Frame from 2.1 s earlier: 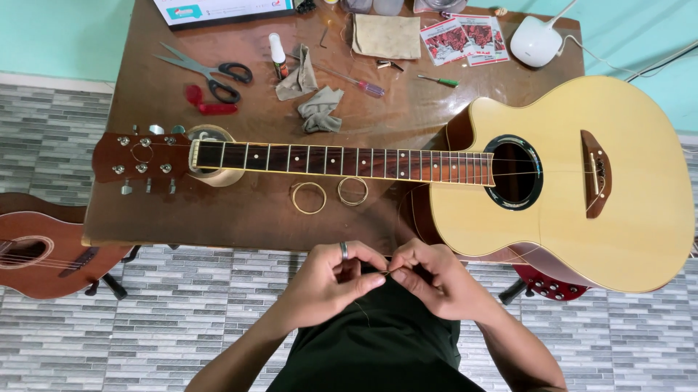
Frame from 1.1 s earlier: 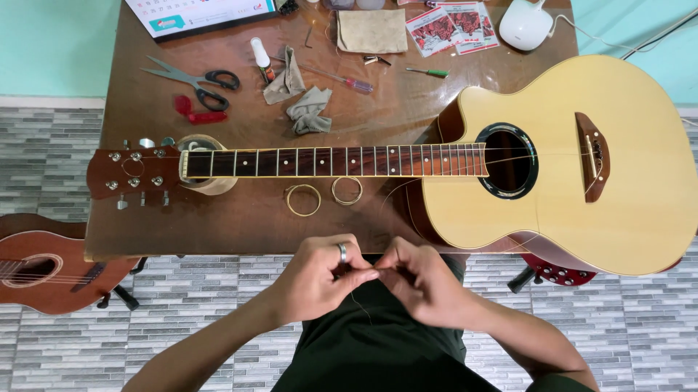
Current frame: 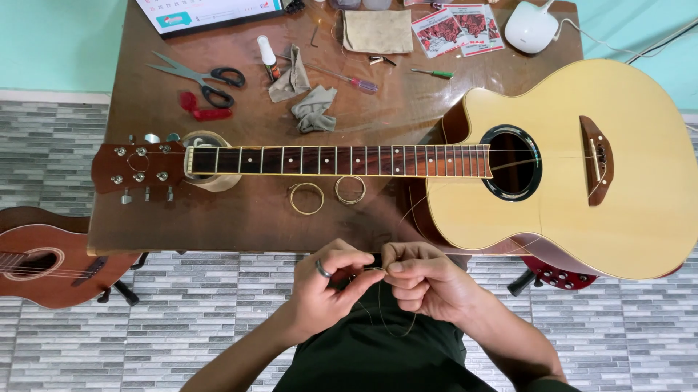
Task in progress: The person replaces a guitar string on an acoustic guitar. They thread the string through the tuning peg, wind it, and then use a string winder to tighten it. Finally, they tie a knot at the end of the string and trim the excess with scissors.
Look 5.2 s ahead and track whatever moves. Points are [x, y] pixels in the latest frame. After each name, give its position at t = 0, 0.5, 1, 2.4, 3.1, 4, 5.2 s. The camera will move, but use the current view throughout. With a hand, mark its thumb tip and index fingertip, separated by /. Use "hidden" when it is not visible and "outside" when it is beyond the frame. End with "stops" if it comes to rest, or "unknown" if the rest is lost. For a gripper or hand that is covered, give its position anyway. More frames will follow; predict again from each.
thin guitar string: [384, 270] [380, 251] [377, 244] [385, 270] [383, 282] [386, 285] [390, 291]
left hand: [380, 275]/[368, 262] [373, 258]/[372, 250] [369, 247]/[373, 243] [372, 277]/[381, 269] [375, 282]/[368, 286] [366, 285]/[369, 292] [379, 293]/[382, 288]
right hand: [391, 269]/[398, 271] [386, 256]/[388, 259] [382, 250]/[387, 255] [387, 272]/[398, 274] [389, 281]/[398, 284] [395, 282]/[395, 296] [403, 288]/[395, 290]

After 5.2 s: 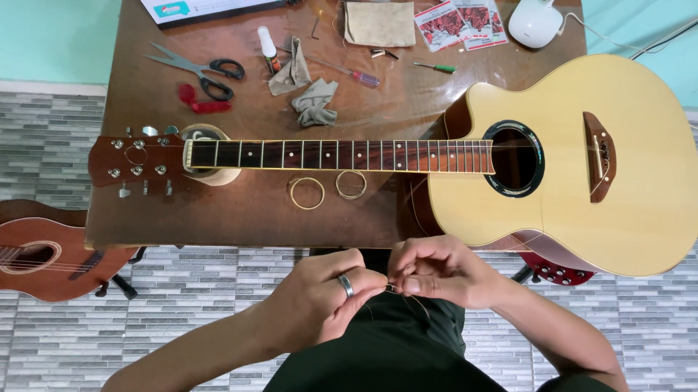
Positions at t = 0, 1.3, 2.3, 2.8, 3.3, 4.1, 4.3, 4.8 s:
thin guitar string: [392, 287] [397, 286] [382, 333] [384, 281] [382, 276] [383, 324] [392, 292] [388, 288]
left hand: [380, 289]/[384, 284] [375, 285]/[381, 285] [375, 329]/[370, 332] [380, 293]/[379, 277] [353, 269]/[362, 279] [375, 318]/[372, 323] [366, 311]/[372, 274] [371, 289]/[379, 285]
right hand: [405, 284]/[396, 286] [421, 266]/[412, 270] [387, 324]/[395, 327] [390, 285]/[395, 285] [387, 275]/[393, 280] [396, 331]/[416, 330] [407, 293]/[411, 300] [393, 288]/[402, 296]

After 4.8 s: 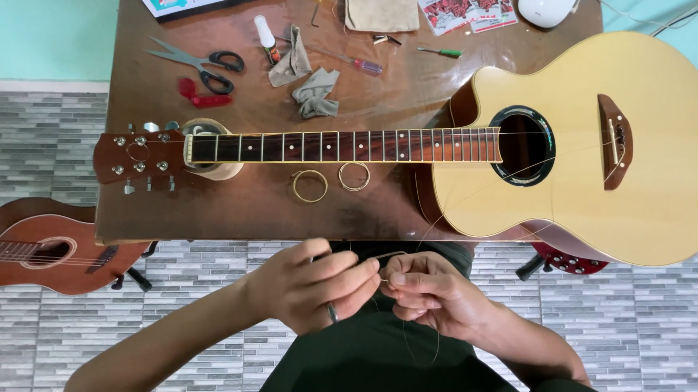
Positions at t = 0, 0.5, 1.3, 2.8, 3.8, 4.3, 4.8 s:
thin guitar string: [384, 281] [387, 293] [385, 286] [378, 262] [384, 270] stops
left hand: [365, 283]/[374, 279] [378, 295]/[381, 288] [377, 290]/[371, 288] [372, 263]/[368, 260] [376, 267]/[379, 267] stops
right hand: [391, 280]/[400, 289] [398, 293]/[402, 302] [394, 294]/[398, 292] [388, 264]/[385, 265] [390, 267]/[390, 276] [386, 275]/[388, 284] [389, 270]/[392, 280]

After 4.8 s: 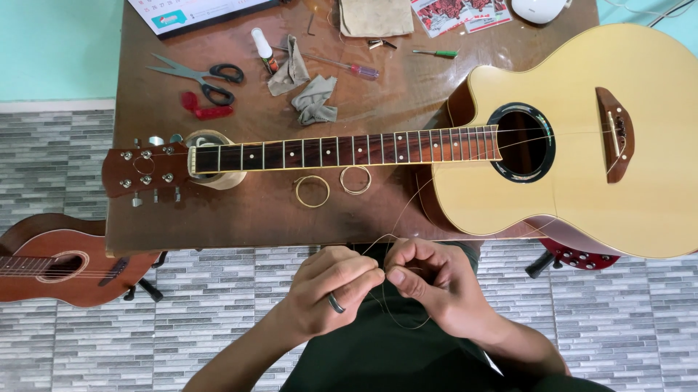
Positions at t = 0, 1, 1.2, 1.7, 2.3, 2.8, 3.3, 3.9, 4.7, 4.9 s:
thin guitar string: [384, 272] [375, 260] [369, 262] [366, 269] [365, 266] [360, 266] [354, 250] [357, 263] [364, 257] [365, 255]
left hand: [378, 268]/[378, 273] [371, 266]/[371, 260] [366, 266]/[366, 260] [358, 273]/[362, 274] [357, 269]/[364, 270] [351, 266]/[355, 266] [343, 250]/[343, 248] [351, 261]/[347, 265] [352, 265]/[364, 257] [353, 264]/[362, 256]
right hand: [391, 272]/[395, 282] [377, 273]/[378, 259] [371, 271]/[374, 262] [364, 277]/[373, 253] [362, 273]/[367, 270] [363, 277]/[361, 270] [365, 258]/[368, 246] [364, 269]/[365, 257] [366, 270]/[365, 261] [368, 264]/[368, 259]

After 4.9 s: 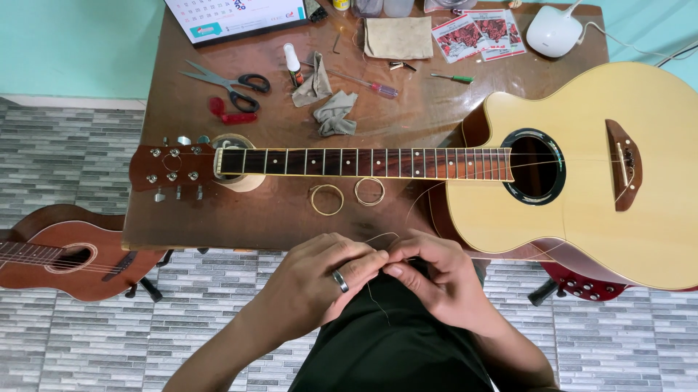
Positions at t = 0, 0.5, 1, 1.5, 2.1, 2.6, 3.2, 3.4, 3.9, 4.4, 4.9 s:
thin guitar string: [385, 259] [387, 258] [387, 262] [390, 265] [393, 273] [391, 282] [394, 292] [394, 297] [394, 294] [391, 276] [377, 263]
left hand: [373, 268]/[384, 259] [379, 259]/[378, 260] [381, 261]/[378, 261] [387, 269]/[385, 262] [386, 274]/[389, 271] [388, 274]/[384, 277] [384, 292]/[384, 291] [381, 296]/[389, 300] [386, 293]/[388, 302] [381, 277]/[378, 282] [371, 269]/[370, 273]
right hand: [388, 268]/[387, 264] [391, 265]/[396, 256] [394, 266]/[393, 260] [395, 268]/[394, 264] [397, 273]/[397, 281] [396, 281]/[393, 284] [402, 299]/[395, 291] [398, 306]/[399, 304] [396, 308]/[408, 310] [399, 281]/[410, 285] [383, 269]/[389, 278]

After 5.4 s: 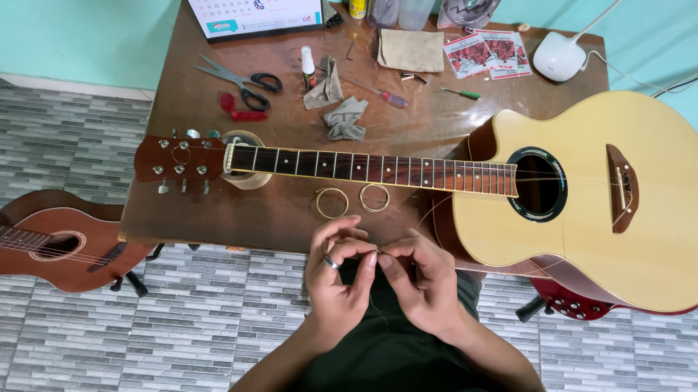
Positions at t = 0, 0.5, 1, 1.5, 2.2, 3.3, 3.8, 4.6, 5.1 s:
thin guitar string: [378, 252] [396, 248] [361, 278] [322, 273] [317, 269] [279, 289] [334, 281] [357, 266] [358, 266]
black-handled scissors: [241, 81] [241, 81] [241, 81] [241, 81] [241, 81] [238, 77] [381, 198] [379, 271] [376, 267]
left hand: [371, 253]/[371, 250] [365, 265]/[367, 264] [358, 281]/[357, 273] [321, 283]/[315, 269] [293, 264]/[285, 265] [273, 271]/[254, 277] [348, 279]/[340, 274] [360, 259]/[367, 260] [362, 265]/[365, 264]
right hand: [384, 257]/[386, 260] [405, 240]/[408, 248] [369, 274]/[370, 284] [329, 274]/[333, 277] [302, 181]/[311, 191] [245, 98]/[252, 103] [334, 278]/[353, 257] [380, 341]/[378, 292] [374, 335]/[378, 287]

